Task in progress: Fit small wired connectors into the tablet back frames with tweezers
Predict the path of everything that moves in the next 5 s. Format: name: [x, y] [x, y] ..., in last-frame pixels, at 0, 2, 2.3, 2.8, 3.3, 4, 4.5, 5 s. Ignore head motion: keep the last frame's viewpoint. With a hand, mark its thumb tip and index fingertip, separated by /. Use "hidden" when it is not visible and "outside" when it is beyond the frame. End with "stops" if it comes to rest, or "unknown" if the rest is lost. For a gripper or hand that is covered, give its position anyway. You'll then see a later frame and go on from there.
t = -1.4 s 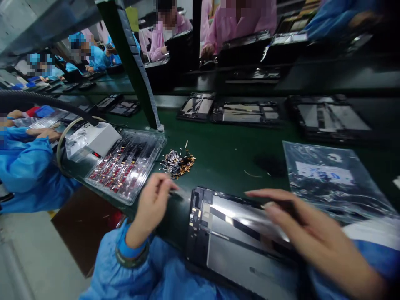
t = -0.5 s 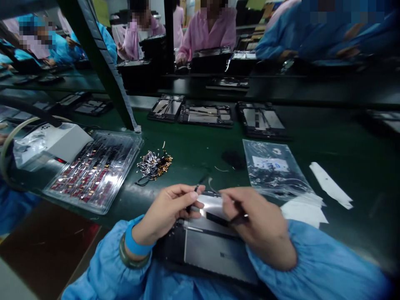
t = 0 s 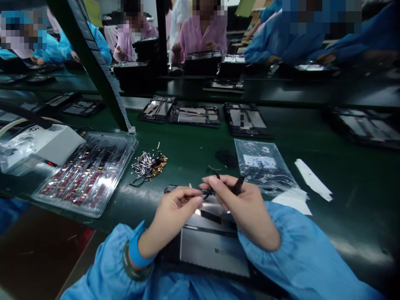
black tablet frame with silver panels: [209, 235] [209, 235] [209, 235] [209, 235] [209, 235] [211, 223] [184, 193] [192, 195]
black tweezers: [234, 186] hidden hidden hidden hidden [311, 245] [307, 244] [303, 245]
thin black connector cable: [206, 193] [217, 194] [217, 194] [225, 195] [226, 195] [219, 183] hidden hidden
left hand: [203, 198]/[202, 195] [168, 194]/[176, 186] [206, 206]/[214, 203] [201, 203]/[217, 201] [203, 203]/[218, 201] [206, 177]/[199, 178] [212, 210]/[194, 225] [217, 216]/[203, 214]
right hand: [209, 179]/[202, 183] [230, 205]/[220, 198] [228, 205]/[219, 199] [246, 212]/[231, 202] [246, 210]/[231, 201] [283, 225]/[276, 236] [268, 230]/[266, 236] [265, 232]/[262, 237]

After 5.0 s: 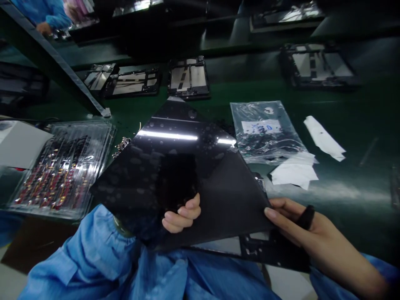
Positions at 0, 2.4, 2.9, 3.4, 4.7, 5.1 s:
black tablet frame with silver panels: [181, 179] [205, 63] [187, 62] stops
black tablet frame with silver panels: [189, 77] [132, 53] [211, 215] [215, 212] stops
black tweezers: [305, 218] hidden hidden [348, 166] [319, 164] [322, 165]
left hand: [205, 208]/[188, 207] [95, 45]/[104, 47] [161, 166]/[162, 172] [168, 170]/[167, 162] [181, 169]/[179, 166] [182, 169]/[179, 167]
right hand: [261, 209]/[258, 212] [237, 57]/[233, 66] unknown

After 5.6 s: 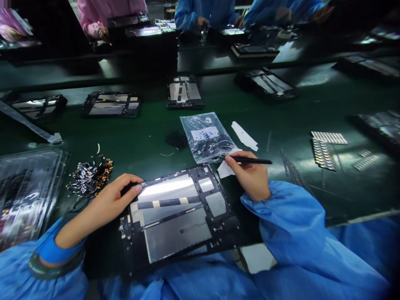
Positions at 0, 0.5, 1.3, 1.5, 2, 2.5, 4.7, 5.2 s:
black tweezers: [246, 160] [230, 165] [174, 181] [173, 180] [168, 183] [169, 184] hidden hidden
tiny black component: hidden [193, 177] [158, 205] [157, 205] [154, 208] [156, 207] hidden hidden
left hand: [143, 187]/[143, 185] [153, 195]/[154, 181] [166, 218]/[165, 210] [160, 217]/[161, 206] [160, 214]/[161, 213] [160, 213]/[159, 213] unknown
right hand: [226, 157]/[229, 156] [205, 169]/[209, 169] [162, 185]/[168, 187] [163, 183]/[169, 186] [158, 187]/[164, 188] [159, 187]/[166, 190] outside unknown

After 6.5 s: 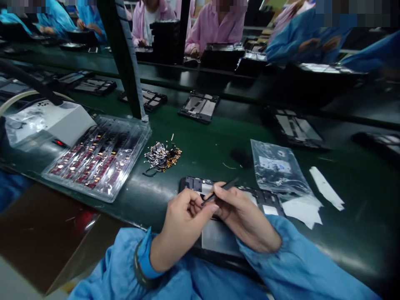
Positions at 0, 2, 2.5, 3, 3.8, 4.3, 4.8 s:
black tweezers: [220, 191] hidden hidden [272, 183] [257, 187] [229, 197] [227, 214]
thin black connector cable: hidden hidden hidden hidden [182, 148] [213, 160] [221, 170]
left hand: [212, 206]/[200, 210] [115, 160]/[114, 155] [118, 155]/[115, 149] [120, 150]/[117, 151] [183, 148]/[183, 155] [208, 172]/[213, 175] [217, 187]/[226, 185]

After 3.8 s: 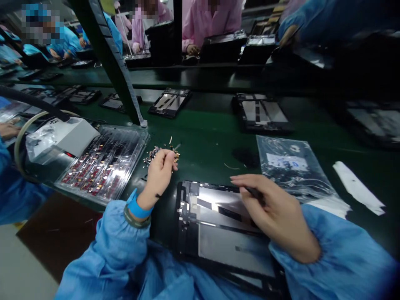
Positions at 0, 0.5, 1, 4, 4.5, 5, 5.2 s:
black tweezers: [253, 192] [219, 204] [217, 221] [241, 214] [248, 209] [243, 215] [242, 215]
thin black connector cable: [174, 152] [204, 164] [213, 174] [233, 188] stops
left hand: [175, 153]/[177, 159] [200, 177]/[207, 179] [210, 192]/[221, 189] unknown
right hand: [244, 190]/[232, 183] [218, 187]/[205, 178] [220, 199]/[210, 190] [253, 203]/[236, 193] [250, 198]/[237, 191] [251, 203]/[239, 194] [251, 204]/[237, 194]

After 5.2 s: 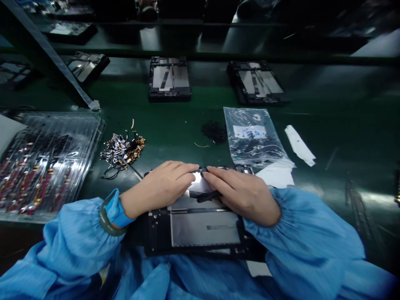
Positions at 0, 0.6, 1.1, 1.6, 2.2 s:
black tweezers: [209, 197] [221, 195] [223, 200] [222, 199] hidden
thin black connector cable: [201, 170] [210, 171] [212, 172] stops
left hand: [187, 185]/[193, 183] [184, 181]/[204, 175] [187, 183]/[202, 176] [186, 181]/[203, 176] [189, 176]/[187, 164]
right hand: [217, 184]/[205, 175] [228, 182]/[211, 177] [238, 186]/[218, 179] [235, 184]/[218, 177] [257, 188]/[245, 173]

